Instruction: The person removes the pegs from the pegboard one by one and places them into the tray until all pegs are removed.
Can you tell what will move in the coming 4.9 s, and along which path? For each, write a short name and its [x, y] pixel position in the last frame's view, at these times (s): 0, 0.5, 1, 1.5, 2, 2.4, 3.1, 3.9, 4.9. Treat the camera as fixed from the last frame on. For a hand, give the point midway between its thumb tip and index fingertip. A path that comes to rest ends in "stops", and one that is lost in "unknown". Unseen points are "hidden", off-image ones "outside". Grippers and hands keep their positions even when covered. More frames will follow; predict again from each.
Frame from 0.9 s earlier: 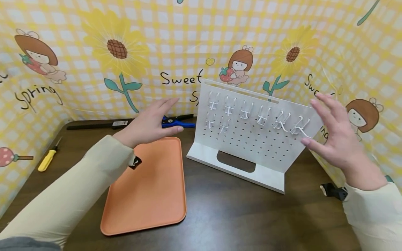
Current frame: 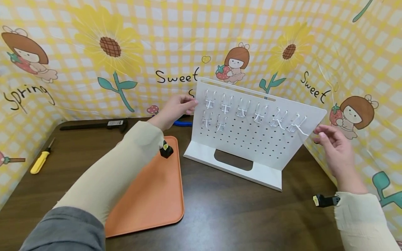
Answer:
white wire peg hook: [210, 100] [210, 100] [209, 101] [161, 109] [128, 142] stops
left hand: [191, 103] [197, 102] [205, 108] [157, 120] [123, 151] [125, 152] [123, 150] [197, 115] [217, 116]
right hand: [309, 130] [302, 134] stops

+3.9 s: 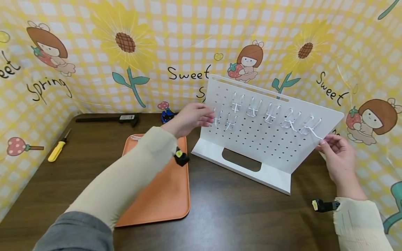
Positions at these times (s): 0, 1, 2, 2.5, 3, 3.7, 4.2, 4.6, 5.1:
white wire peg hook: [237, 104] [233, 101] [168, 109] [157, 130] [150, 142] stops
left hand: [206, 112] [227, 114] [162, 121] [149, 140] [145, 152] [144, 150] [142, 148] [155, 137] [194, 115]

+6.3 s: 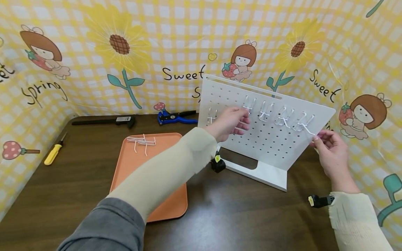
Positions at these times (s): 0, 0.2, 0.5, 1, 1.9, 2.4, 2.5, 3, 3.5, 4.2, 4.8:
white wire peg hook: [249, 105] [248, 106] [248, 105] [241, 103] [173, 92] [170, 128] [170, 134] [167, 138] [163, 137] stops
left hand: [242, 114] [242, 114] [245, 115] [235, 115] [171, 106] [165, 139] [165, 144] [163, 147] [160, 146] [158, 146] [198, 127]

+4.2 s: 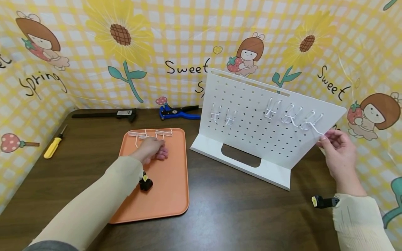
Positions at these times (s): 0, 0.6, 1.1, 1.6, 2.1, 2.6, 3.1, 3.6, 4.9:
white wire peg hook: [272, 109] [272, 109] [272, 109] [272, 109] [269, 106] [229, 86] [182, 90] [175, 123] [175, 141]
left hand: [159, 141] [201, 123] [239, 111] [259, 115] [260, 118] [221, 99] [177, 102] [168, 134] [169, 149]

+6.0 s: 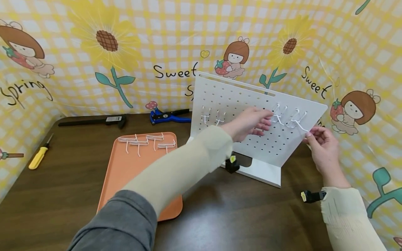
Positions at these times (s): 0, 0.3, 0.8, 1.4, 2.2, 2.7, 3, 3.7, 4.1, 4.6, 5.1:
white wire peg hook: [279, 115] [278, 113] [279, 113] [237, 107] [143, 120] [125, 151] [124, 155] stops
left hand: [264, 116] [273, 125] [277, 125] [232, 123] [140, 133] [120, 163] [118, 168] [119, 166] [117, 150] [175, 123] [250, 128]

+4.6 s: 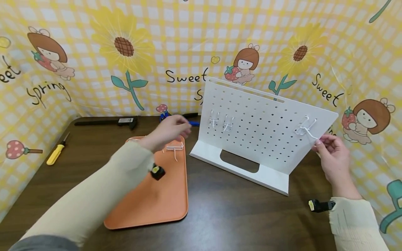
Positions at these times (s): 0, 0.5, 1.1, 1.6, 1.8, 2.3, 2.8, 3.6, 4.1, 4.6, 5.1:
white wire peg hook: [307, 128] [307, 128] [307, 127] [307, 126] [309, 125] [219, 122] [147, 146] [145, 158] [144, 163] stops
left hand: [184, 126] [258, 133] [305, 140] [311, 142] [305, 145] [213, 142] [141, 164] [139, 176] [154, 152] [194, 132] [207, 124]

